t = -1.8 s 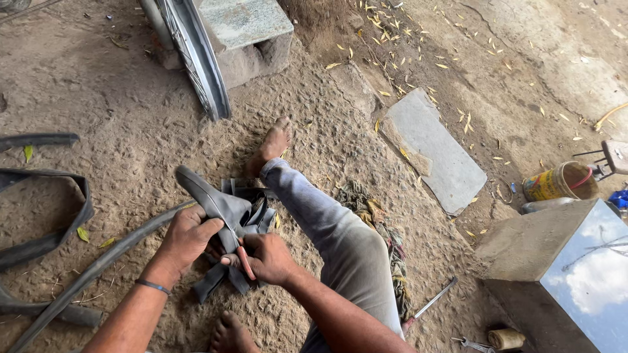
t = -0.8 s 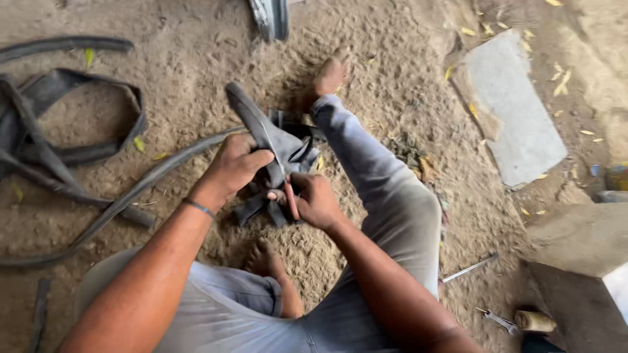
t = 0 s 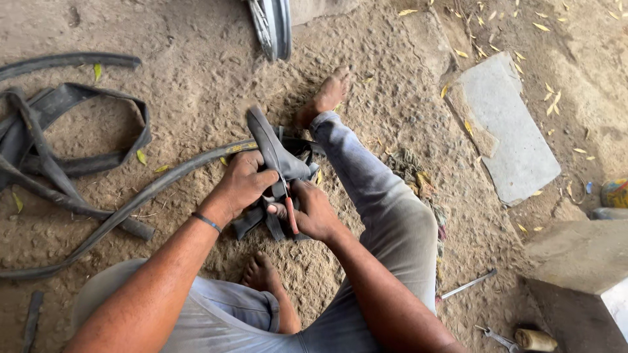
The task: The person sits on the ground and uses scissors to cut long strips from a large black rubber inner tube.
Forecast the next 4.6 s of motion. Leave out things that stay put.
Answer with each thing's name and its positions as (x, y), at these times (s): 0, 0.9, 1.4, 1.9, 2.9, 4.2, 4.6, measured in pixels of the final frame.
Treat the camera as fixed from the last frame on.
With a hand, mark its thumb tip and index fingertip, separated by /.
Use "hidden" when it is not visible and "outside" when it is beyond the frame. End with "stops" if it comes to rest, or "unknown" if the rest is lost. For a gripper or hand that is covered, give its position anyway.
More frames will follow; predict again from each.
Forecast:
black rubber inner tube piece: (275, 149) (264, 157) (273, 155) (264, 155) (267, 160) stops

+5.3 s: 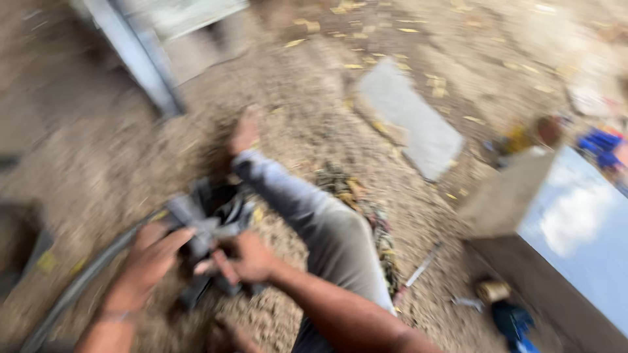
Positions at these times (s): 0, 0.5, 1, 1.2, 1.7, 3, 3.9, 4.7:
black rubber inner tube piece: (193, 222) (184, 224) (193, 217) (197, 220) (192, 226) (200, 232) stops
left hand: (192, 230)/(205, 231) (182, 226)/(190, 235) (193, 220)/(190, 234) (196, 223)/(192, 235) (190, 227)/(191, 236) (192, 229)/(189, 241) (189, 228)/(185, 241) (193, 233)/(196, 241)

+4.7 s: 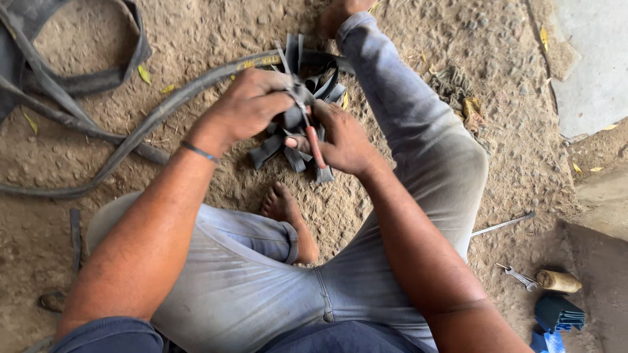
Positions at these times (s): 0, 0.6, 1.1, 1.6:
left hand: (291, 96)/(291, 107) (295, 93)/(290, 105) (295, 95)/(282, 109) (293, 96)/(279, 112)

